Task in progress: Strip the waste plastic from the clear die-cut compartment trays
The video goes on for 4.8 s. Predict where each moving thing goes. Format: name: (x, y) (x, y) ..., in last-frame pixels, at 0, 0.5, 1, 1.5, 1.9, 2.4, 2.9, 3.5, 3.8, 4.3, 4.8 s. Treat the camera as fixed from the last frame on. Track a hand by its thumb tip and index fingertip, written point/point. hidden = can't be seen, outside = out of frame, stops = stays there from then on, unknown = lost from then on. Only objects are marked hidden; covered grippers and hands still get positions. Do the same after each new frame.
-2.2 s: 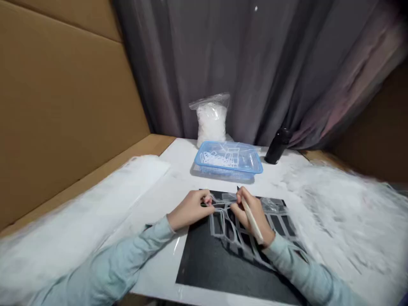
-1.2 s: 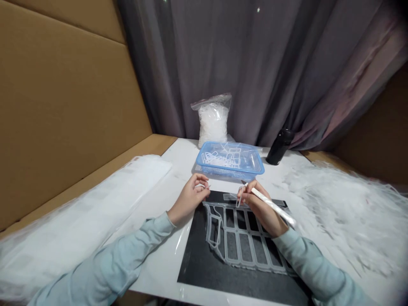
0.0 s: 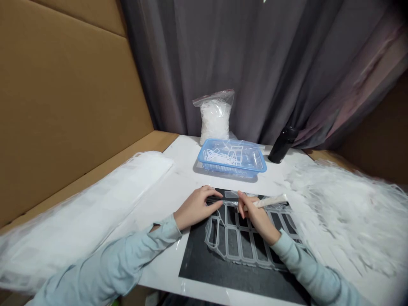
white craft knife: (265, 202) (263, 205) (261, 209) (258, 211) (255, 213) (252, 216) (253, 226) (268, 226) (253, 224) (255, 221) (250, 228)
left hand: (222, 202)/(224, 200) (225, 213)/(224, 205) (225, 201)/(224, 204) (226, 203)/(225, 206) (226, 200)/(224, 204) (225, 198)/(224, 202) (226, 198)/(225, 203) (220, 193)/(219, 197) (221, 195)/(219, 199) (226, 202)/(224, 204) (223, 208)/(222, 210)
right hand: (237, 190)/(244, 219) (234, 193)/(240, 219) (233, 194)/(238, 202) (232, 196)/(236, 203) (229, 202)/(231, 198) (226, 204)/(225, 197) (229, 198)/(221, 199) (243, 193)/(233, 201) (228, 203)/(234, 209) (227, 203)/(236, 205) (226, 209)/(233, 209)

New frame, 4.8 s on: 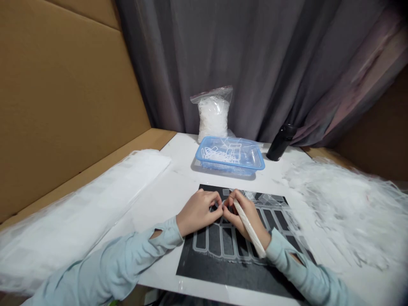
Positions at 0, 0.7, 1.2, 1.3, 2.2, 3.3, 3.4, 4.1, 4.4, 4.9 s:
white craft knife: (248, 226) (255, 218) (256, 216) (257, 216) (246, 236) (218, 266) (218, 266) (218, 266) (218, 266) (201, 267)
left hand: (221, 206)/(220, 208) (222, 206)/(221, 208) (221, 209)/(220, 210) (220, 209)/(219, 210) (220, 205)/(217, 209) (218, 210)/(217, 211) (219, 210)/(217, 212) (219, 210)/(217, 212) (219, 207)/(218, 206) (219, 241)/(210, 242)
right hand: (224, 208)/(230, 207) (228, 207)/(237, 203) (231, 208)/(238, 201) (231, 209)/(238, 201) (231, 211)/(236, 217) (232, 216)/(237, 219) (232, 218)/(236, 219) (235, 211)/(231, 211) (225, 212)/(226, 213) (232, 208)/(226, 202)

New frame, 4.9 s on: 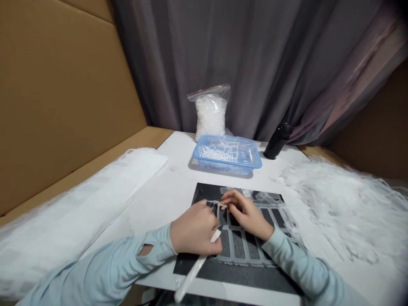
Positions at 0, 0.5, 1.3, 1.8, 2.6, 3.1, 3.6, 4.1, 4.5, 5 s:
white craft knife: (198, 265) (193, 226) (191, 234) stops
clear die-cut plastic grid sheet: (243, 231) (242, 231) (242, 229) (243, 229) (242, 228) (242, 228) (243, 220) stops
small clear plastic frame: hidden hidden hidden hidden hidden hidden hidden hidden (225, 203) (258, 177)
left hand: (217, 239)/(208, 240) (215, 198)/(209, 200) (225, 212)/(225, 210) (225, 210)/(222, 207) (224, 208)/(224, 206) (218, 207)/(220, 207) (213, 203)/(215, 203) (221, 207)/(220, 208) (226, 226)/(229, 223) (226, 227)/(232, 222)
right hand: (229, 206)/(223, 201) (231, 207)/(222, 201) (232, 206)/(227, 197) (236, 206)/(227, 201) (232, 209)/(229, 198) (231, 206)/(225, 204) (229, 205)/(227, 207) (224, 213)/(220, 215) (228, 217)/(222, 217) (262, 171)/(260, 174)

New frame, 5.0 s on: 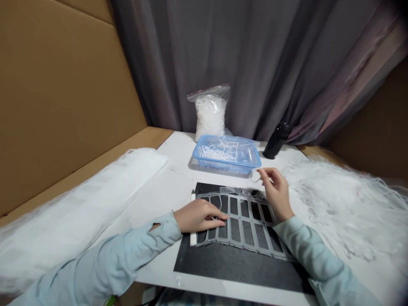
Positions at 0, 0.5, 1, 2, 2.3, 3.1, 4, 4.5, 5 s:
white craft knife: (193, 219) (193, 219) (193, 219) (194, 221) (183, 225) (200, 211) (213, 195) (213, 200) (221, 240)
small clear plastic frame: (257, 176) (231, 198) (220, 203) hidden hidden hidden hidden hidden hidden
left hand: (225, 226)/(231, 221) (218, 187)/(221, 188) (223, 194)/(227, 192) (198, 168)/(198, 162) (195, 166)/(196, 159) (199, 176)/(205, 174) (196, 173)/(200, 170) (203, 180)/(203, 182) (203, 180)/(204, 183)
right hand: (261, 170)/(259, 173) (237, 188)/(233, 192) (227, 199)/(224, 200) (192, 217)/(193, 216) (192, 214)/(194, 215) (207, 205)/(191, 209) (207, 194)/(202, 190) (210, 210)/(207, 214) (211, 236)/(202, 237)

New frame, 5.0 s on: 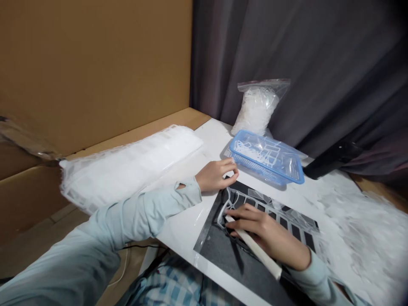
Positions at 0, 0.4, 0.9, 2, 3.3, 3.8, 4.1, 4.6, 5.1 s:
white craft knife: (252, 244) (251, 239) (283, 218) hidden (285, 269) (304, 292) (308, 256) (312, 212) (298, 204)
clear die-cut plastic grid sheet: (269, 227) (268, 229) (270, 233) (267, 236) (271, 237) (270, 237) (271, 241) (264, 238) (264, 238)
bunch of clear plastic frames: (229, 174) (229, 176) hidden hidden hidden (226, 197) (226, 196) (233, 194) (243, 192)
small clear plastic frame: (225, 213) (225, 212) (235, 216) hidden (233, 231) (247, 242) (250, 229) (255, 213) (250, 203)
left hand: (238, 175)/(237, 178) (239, 176)/(238, 179) (248, 199)/(247, 204) (239, 199)/(228, 196) (239, 217)/(232, 217) (233, 211)/(229, 211) (229, 210)/(228, 210) (245, 172)/(248, 172) (250, 207)/(260, 194)
right hand: (236, 233)/(226, 230) (235, 228)/(222, 221) (253, 221)/(238, 218) unknown

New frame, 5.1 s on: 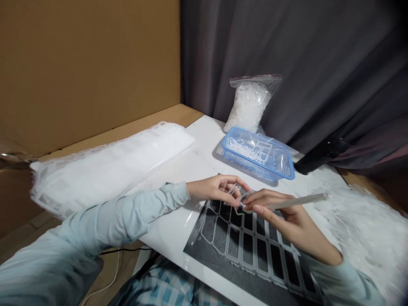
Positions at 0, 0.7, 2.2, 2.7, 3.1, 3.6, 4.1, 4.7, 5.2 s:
white craft knife: (287, 202) (274, 209) (280, 232) (287, 264) (265, 297) (258, 295) (260, 298) (264, 301) outside
bunch of clear plastic frames: (233, 190) hidden (215, 212) (205, 234) (208, 244) stops
left hand: (241, 206)/(251, 192) (235, 181)/(241, 183) (217, 227)/(231, 223) (218, 257)/(226, 242) (213, 264)/(226, 256) (214, 265)/(225, 256) (214, 265)/(225, 257) (209, 262)/(228, 254) (209, 262)/(227, 254)
right hand: (255, 208)/(245, 211) (250, 214)/(243, 210) (256, 231)/(243, 226) (261, 258)/(249, 246) (250, 292)/(239, 270) (243, 293)/(235, 268) (239, 281)/(228, 264) (245, 281)/(237, 259) (245, 280)/(238, 258)

